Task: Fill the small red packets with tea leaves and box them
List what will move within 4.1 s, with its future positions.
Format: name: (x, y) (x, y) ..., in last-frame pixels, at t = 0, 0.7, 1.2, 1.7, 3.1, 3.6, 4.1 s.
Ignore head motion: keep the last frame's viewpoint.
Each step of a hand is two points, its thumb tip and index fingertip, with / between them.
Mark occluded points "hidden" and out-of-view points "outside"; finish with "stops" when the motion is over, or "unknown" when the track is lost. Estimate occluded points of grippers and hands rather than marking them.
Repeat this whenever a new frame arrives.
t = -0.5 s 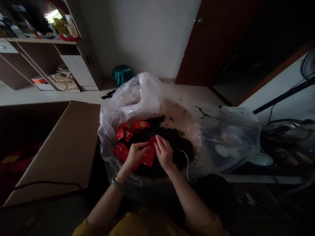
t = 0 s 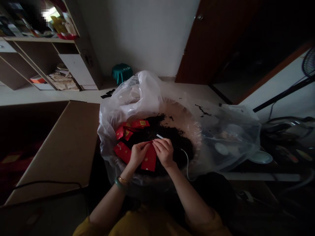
small red tea packet: (149, 157) (147, 147) (151, 145) (150, 148) (149, 148) (151, 145) (151, 144)
left hand: (149, 144)/(151, 142) (148, 145)/(149, 141) (144, 141)/(146, 139) (143, 140)/(147, 142) (147, 151)/(150, 142) (151, 148)/(152, 140) (153, 147)/(154, 139)
right hand: (154, 143)/(151, 140) (156, 143)/(156, 144) (154, 146)/(154, 146) (154, 146)/(149, 148) (168, 140)/(161, 142) (171, 133)/(176, 130) (171, 136)/(171, 133)

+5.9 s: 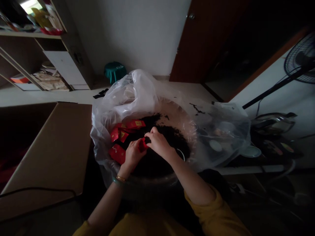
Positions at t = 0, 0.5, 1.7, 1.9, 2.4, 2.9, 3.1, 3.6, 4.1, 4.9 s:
left hand: (143, 149)/(143, 139) (143, 149)/(143, 140) (142, 148)/(142, 139) (143, 148)/(142, 139) (143, 147)/(140, 139) (142, 148)/(139, 138) (142, 148)/(141, 139) (140, 145)/(139, 133) (145, 148)/(142, 141) (147, 151)/(142, 145)
right hand: (147, 144)/(144, 138) (146, 143)/(142, 140) (161, 130)/(163, 124) (157, 132)/(160, 127) (161, 127)/(158, 125) (144, 143)/(140, 141) (145, 141)/(141, 141) (142, 148)/(138, 144) (141, 142)/(142, 142) (142, 148)/(139, 147)

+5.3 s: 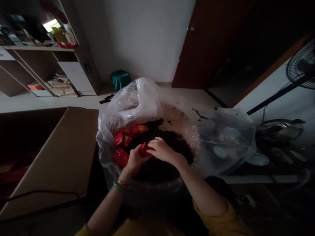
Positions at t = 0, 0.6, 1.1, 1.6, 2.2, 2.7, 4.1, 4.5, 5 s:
small red tea packet: (144, 151) (143, 155) (146, 157) (146, 151) (147, 157) (147, 153) (149, 163) (148, 160) (148, 155)
left hand: (150, 155)/(145, 149) (149, 154)/(146, 151) (147, 156)/(149, 154) (153, 152)/(147, 149) (152, 150)/(150, 147) (155, 154)/(151, 150) (156, 154)/(154, 155) (155, 151)/(153, 152) (154, 159)/(152, 149)
right hand: (147, 151)/(147, 151) (153, 151)/(151, 149) (155, 151)/(151, 152) (148, 148)/(149, 147) (149, 144)/(151, 146) (150, 146)/(152, 148) (148, 151)/(148, 154) (157, 141)/(156, 143) (152, 157)/(153, 152)

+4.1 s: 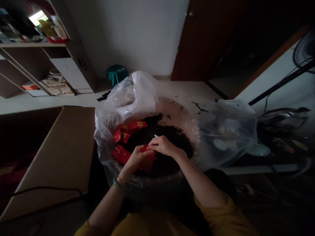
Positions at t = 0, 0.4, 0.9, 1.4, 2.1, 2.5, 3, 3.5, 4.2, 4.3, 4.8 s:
small red tea packet: (147, 159) (146, 156) (147, 151) (147, 152) (147, 153) (149, 158) stops
black handheld heat sealer with white cord: hidden (161, 139) (161, 139) (161, 139) (161, 139) (161, 139) (161, 139) (159, 143) (154, 147) stops
left hand: (154, 150)/(153, 151) (153, 147)/(151, 148) (153, 155)/(151, 145) (151, 156)/(151, 147) (153, 153)/(149, 148) (150, 146)/(147, 149) (157, 154)/(155, 153) stops
right hand: (147, 148)/(147, 150) (156, 137)/(154, 138) (151, 153)/(152, 148) (147, 153)/(148, 154) (147, 150)/(147, 147) (149, 146)/(150, 146) (152, 144)/(151, 145) (161, 149)/(159, 140) (153, 152)/(150, 142) (152, 152)/(149, 143) (153, 149)/(151, 142)

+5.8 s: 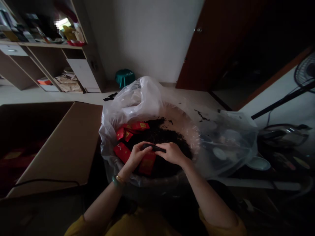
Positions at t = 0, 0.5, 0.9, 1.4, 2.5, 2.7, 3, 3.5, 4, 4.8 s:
small red tea packet: (147, 162) (147, 168) (147, 168) (143, 169) hidden hidden hidden hidden hidden hidden
small red tea packet: hidden hidden hidden hidden (127, 158) (128, 159) (128, 159) (136, 158) (141, 162) (142, 162)
black handheld heat sealer with white cord: (157, 148) (155, 153) (160, 153) (160, 157) (161, 161) stops
left hand: (153, 148)/(153, 145) (153, 152)/(152, 150) (155, 162)/(152, 149) (146, 154)/(147, 158) (123, 148)/(122, 142) (124, 149)/(124, 144) (123, 150)/(124, 144) (134, 154)/(136, 151) (140, 155)/(141, 153) (142, 155)/(143, 153)
right hand: (156, 152)/(153, 145) (154, 156)/(152, 151) (159, 156)/(158, 149) (155, 157)/(156, 150) (134, 166)/(134, 161) (133, 169)/(135, 163) (135, 167)/(134, 166) (144, 152)/(141, 145) (147, 154)/(144, 147) (148, 154)/(146, 146)

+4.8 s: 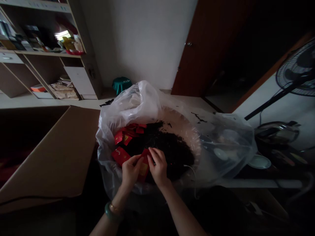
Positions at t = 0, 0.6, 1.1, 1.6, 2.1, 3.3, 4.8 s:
small red tea packet: (144, 165) (147, 162) (152, 155) (153, 157) (152, 157) (147, 156) (148, 148)
left hand: (143, 157)/(144, 155) (144, 160)/(147, 158) (145, 160)/(145, 153) (144, 157)/(146, 151) (146, 157)/(137, 142) (151, 159)/(147, 149) (151, 152)/(148, 142)
right hand: (150, 155)/(148, 147) (150, 156)/(150, 159) (157, 155)/(157, 155) (153, 163)/(150, 160) (160, 155)/(149, 156) (177, 160)/(175, 146) (157, 147)/(149, 138)

